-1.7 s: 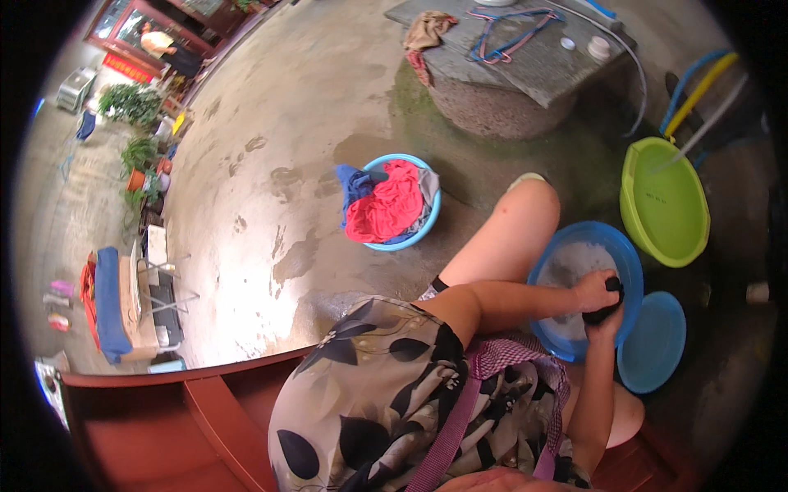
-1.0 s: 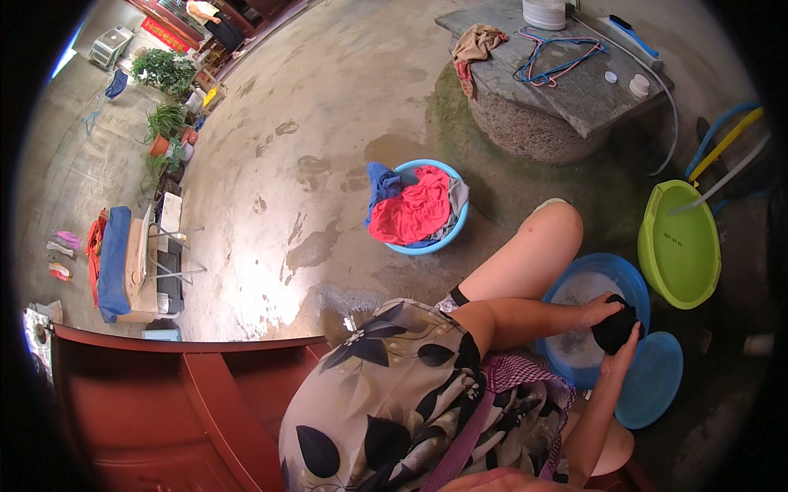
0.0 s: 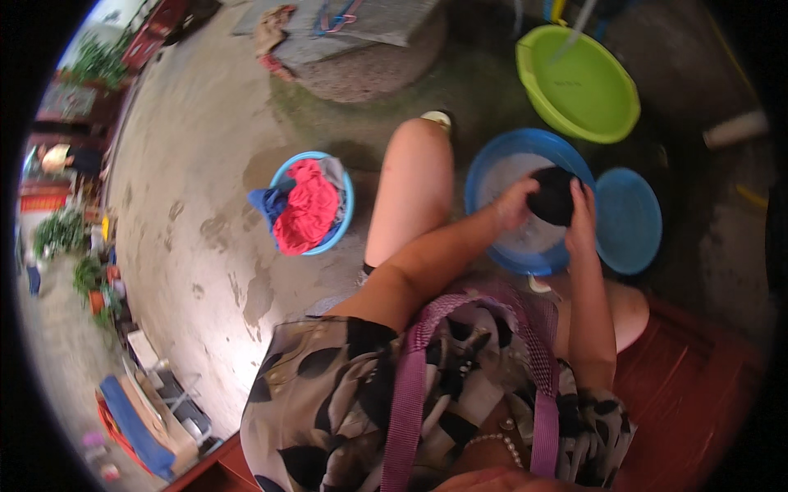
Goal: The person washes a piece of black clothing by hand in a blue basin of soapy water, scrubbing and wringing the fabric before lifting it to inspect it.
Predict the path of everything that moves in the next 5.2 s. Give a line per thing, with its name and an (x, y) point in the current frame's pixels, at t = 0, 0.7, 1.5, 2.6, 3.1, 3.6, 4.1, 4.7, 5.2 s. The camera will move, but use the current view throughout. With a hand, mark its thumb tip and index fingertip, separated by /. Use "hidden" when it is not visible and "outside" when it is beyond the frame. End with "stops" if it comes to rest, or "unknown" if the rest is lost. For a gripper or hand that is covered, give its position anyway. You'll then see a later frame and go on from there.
small black garment: (553, 197) (552, 200) (559, 198) (556, 196) (553, 205) (550, 202) (542, 206) stops
left hand: (535, 187)/(552, 170) (536, 192)/(546, 175) (544, 193)/(551, 173) (535, 191)/(556, 170) (535, 202)/(558, 180) (537, 194)/(555, 182) (544, 192)/(550, 176) (541, 197)/(544, 177) (543, 201)/(547, 180)
right hand: (574, 179)/(571, 176) (571, 182)/(568, 181) (575, 180)/(575, 178) (588, 182)/(585, 177) (587, 183)/(589, 177) (591, 179)/(587, 173) (584, 182)/(595, 174) (559, 187)/(562, 179) (561, 184)/(559, 186)

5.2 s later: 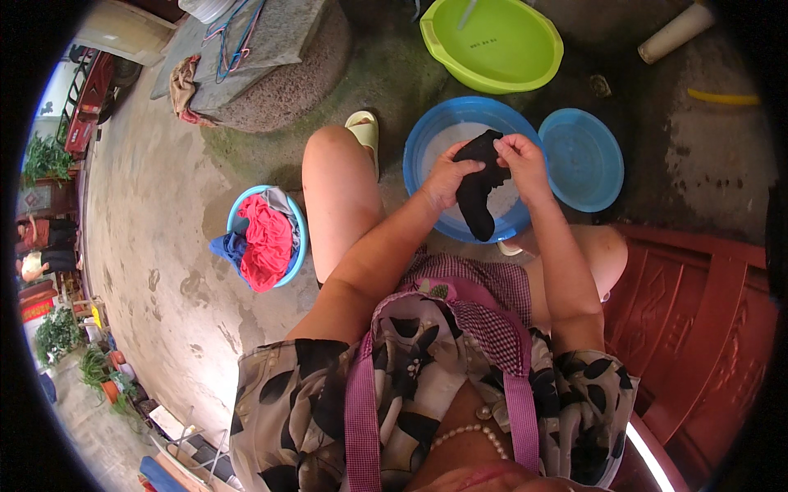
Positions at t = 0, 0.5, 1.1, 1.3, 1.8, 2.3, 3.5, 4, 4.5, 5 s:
left hand: (481, 166)/(480, 143) (477, 162)/(482, 141) (470, 143)/(494, 145) (473, 147)/(489, 145) (473, 158)/(483, 145) (479, 159)/(487, 145) stops
right hand: (494, 142)/(494, 145) (519, 128)/(513, 135) (579, 118)/(577, 118) (617, 129)/(617, 125) (487, 152)/(487, 145) (514, 133)/(511, 133) (508, 140)/(507, 140) (504, 144)/(503, 143) (498, 151)/(500, 149) (498, 151)/(498, 146)

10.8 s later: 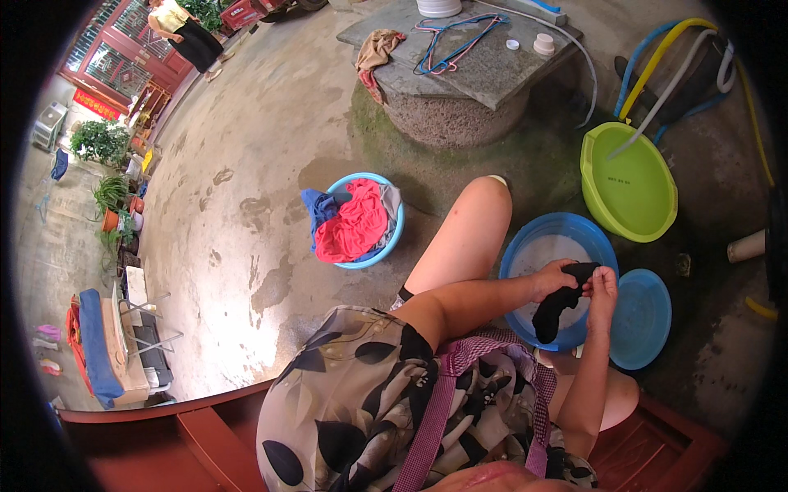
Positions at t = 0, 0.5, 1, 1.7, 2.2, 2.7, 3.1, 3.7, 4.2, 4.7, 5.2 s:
right hand: (594, 268)/(591, 270) (600, 268)/(596, 270) (602, 269)/(598, 268) (680, 313)/(686, 318) (585, 274)/(586, 269) (598, 269)/(598, 269) (670, 297)/(668, 296) (588, 268)/(588, 262) (603, 266)/(599, 264) (596, 266)/(592, 263) (587, 271)/(590, 272)

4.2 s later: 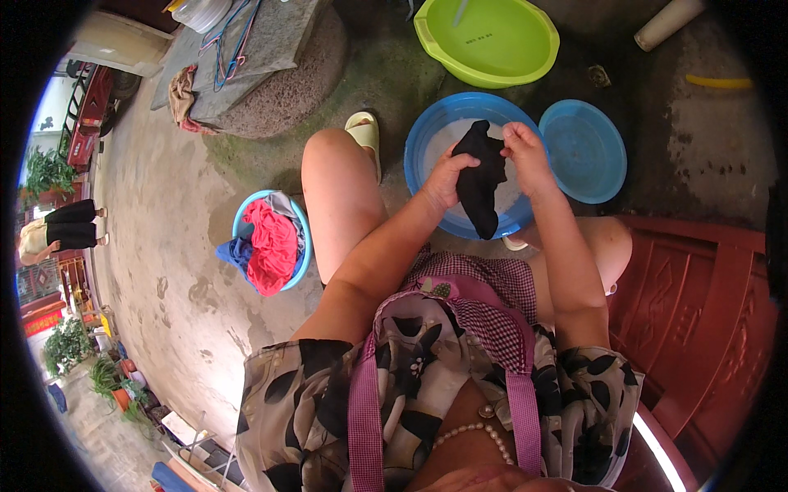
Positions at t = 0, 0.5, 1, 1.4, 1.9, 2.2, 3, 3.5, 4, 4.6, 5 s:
left hand: (475, 160)/(484, 139) (470, 160)/(485, 138) (472, 163)/(482, 142) (473, 162)/(486, 141) (463, 157)/(488, 139) (461, 149)/(484, 140) (458, 141)/(480, 138) (459, 141)/(482, 135) (459, 147)/(479, 140) (473, 148)/(478, 138) (471, 149)/(476, 135)
right hand: (503, 127)/(498, 128) (493, 133)/(489, 132) (487, 143)/(492, 141) (512, 128)/(509, 129) (549, 121)/(548, 117) (534, 120)/(531, 120) (489, 149)/(490, 145) (505, 131)/(504, 131) (490, 153)/(486, 144) (489, 155)/(490, 153) (491, 151)/(495, 147)

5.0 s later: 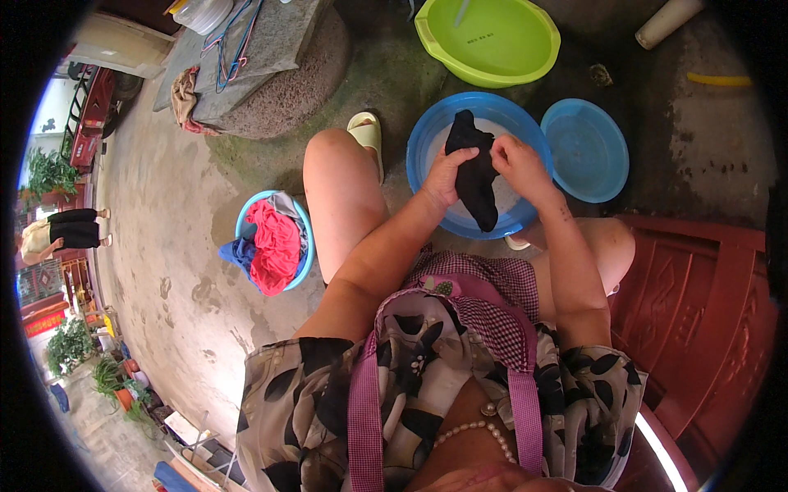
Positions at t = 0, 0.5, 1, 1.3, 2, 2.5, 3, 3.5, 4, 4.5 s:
right hand: (493, 151)/(496, 148) (507, 134)/(507, 131) (563, 119)/(568, 117) (504, 134)/(502, 124) (492, 138)/(490, 139) (500, 131)/(498, 133) (493, 149)/(491, 144) (505, 136)/(504, 132) (494, 139)/(492, 139) (497, 127)/(496, 124)

